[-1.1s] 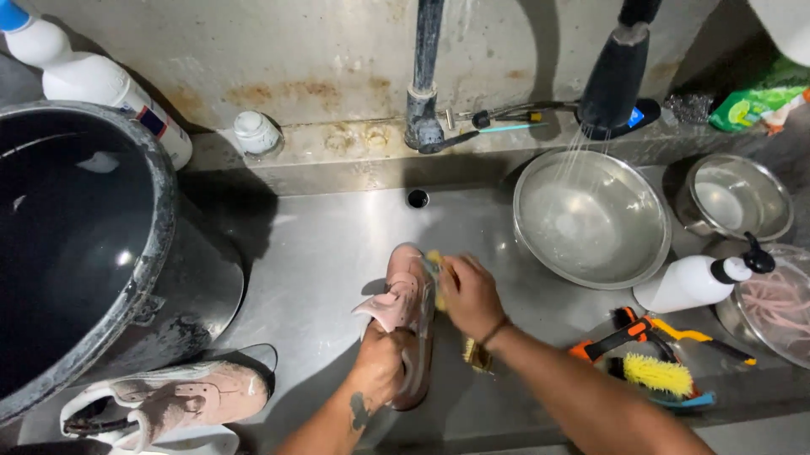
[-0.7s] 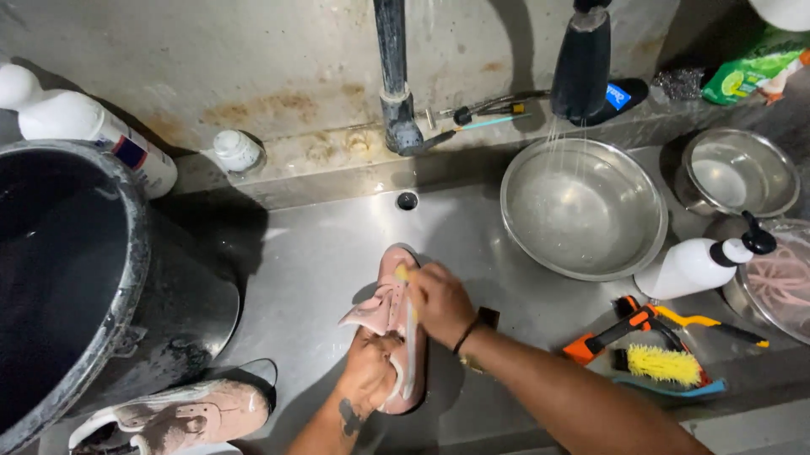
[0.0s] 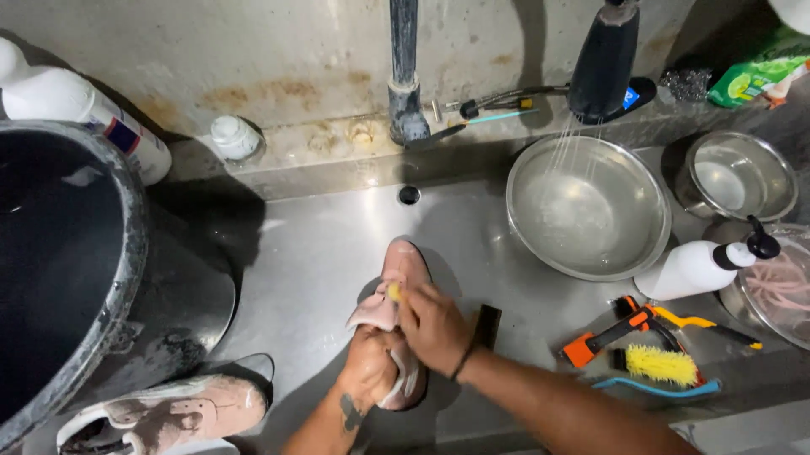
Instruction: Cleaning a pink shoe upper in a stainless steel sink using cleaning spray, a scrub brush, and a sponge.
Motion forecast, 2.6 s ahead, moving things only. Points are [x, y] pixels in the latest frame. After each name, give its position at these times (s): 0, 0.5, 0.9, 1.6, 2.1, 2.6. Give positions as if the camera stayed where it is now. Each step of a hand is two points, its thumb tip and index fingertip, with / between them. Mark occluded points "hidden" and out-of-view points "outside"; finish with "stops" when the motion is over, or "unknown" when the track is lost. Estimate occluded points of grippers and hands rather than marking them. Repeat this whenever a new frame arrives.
pink sneaker: [397, 311] [393, 301] [396, 288] [396, 287] [392, 287] [385, 283]
small yellow sponge: [395, 293] [404, 276] [393, 301] [398, 317] [403, 268] [392, 315]
left hand: [405, 338]/[405, 308] [408, 347]/[406, 309] [416, 336]/[409, 291] [406, 354]/[406, 315] [413, 350]/[397, 296] [409, 353]/[380, 283]
right hand: [404, 295]/[404, 284] [414, 296]/[409, 294] [408, 311]/[400, 302] [410, 317]/[401, 307] [420, 292]/[414, 280] [410, 325]/[401, 314]

